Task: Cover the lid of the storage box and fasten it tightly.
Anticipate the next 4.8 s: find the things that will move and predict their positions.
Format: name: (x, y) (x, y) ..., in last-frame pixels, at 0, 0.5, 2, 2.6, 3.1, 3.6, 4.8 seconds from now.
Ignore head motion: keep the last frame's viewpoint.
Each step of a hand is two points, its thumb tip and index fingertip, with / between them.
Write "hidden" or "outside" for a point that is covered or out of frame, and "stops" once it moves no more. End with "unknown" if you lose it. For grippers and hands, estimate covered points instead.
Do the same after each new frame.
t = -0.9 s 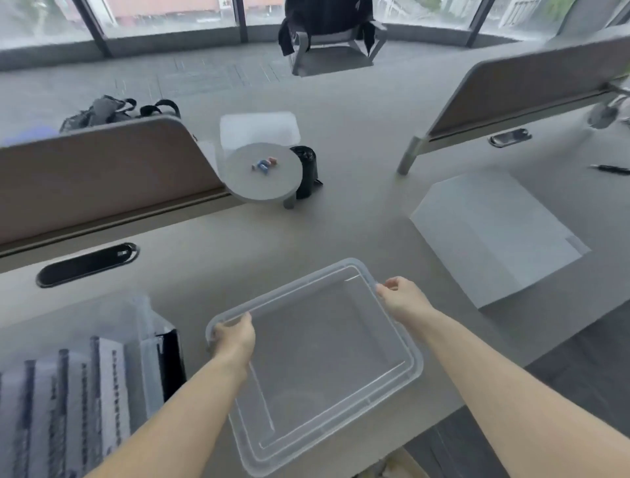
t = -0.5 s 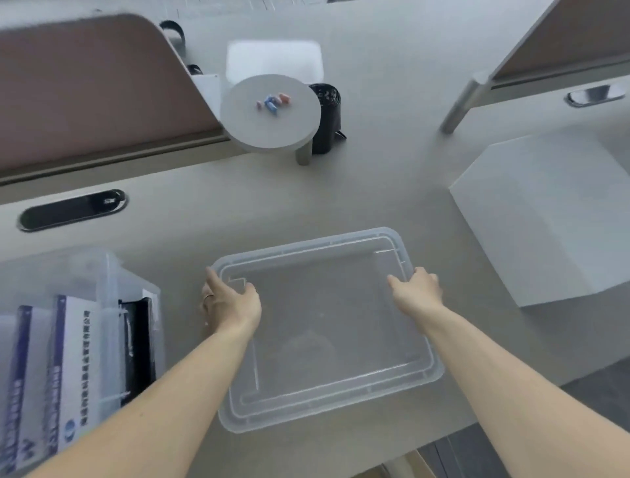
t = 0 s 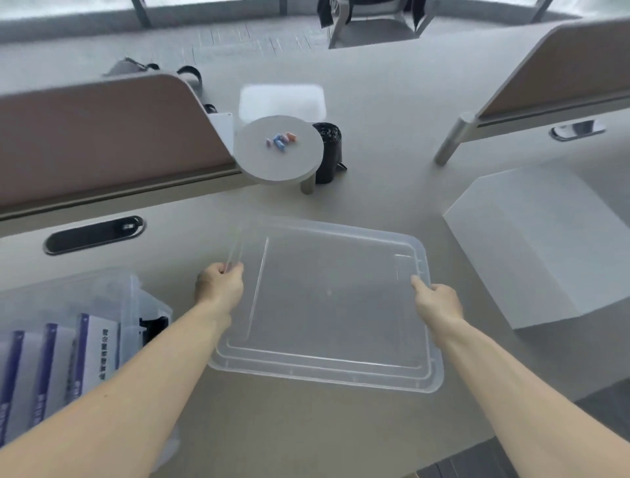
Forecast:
clear plastic box lid: (329, 301) (204, 173) outside outside outside outside outside
left hand: (237, 263)/(238, 272) outside outside outside outside outside outside
right hand: (414, 276)/(418, 298) (453, 116)/(402, 150) (11, 325)/(25, 305) (77, 371)/(85, 369) (88, 383)/(89, 375) (98, 379)/(132, 345) (94, 381)/(108, 406)

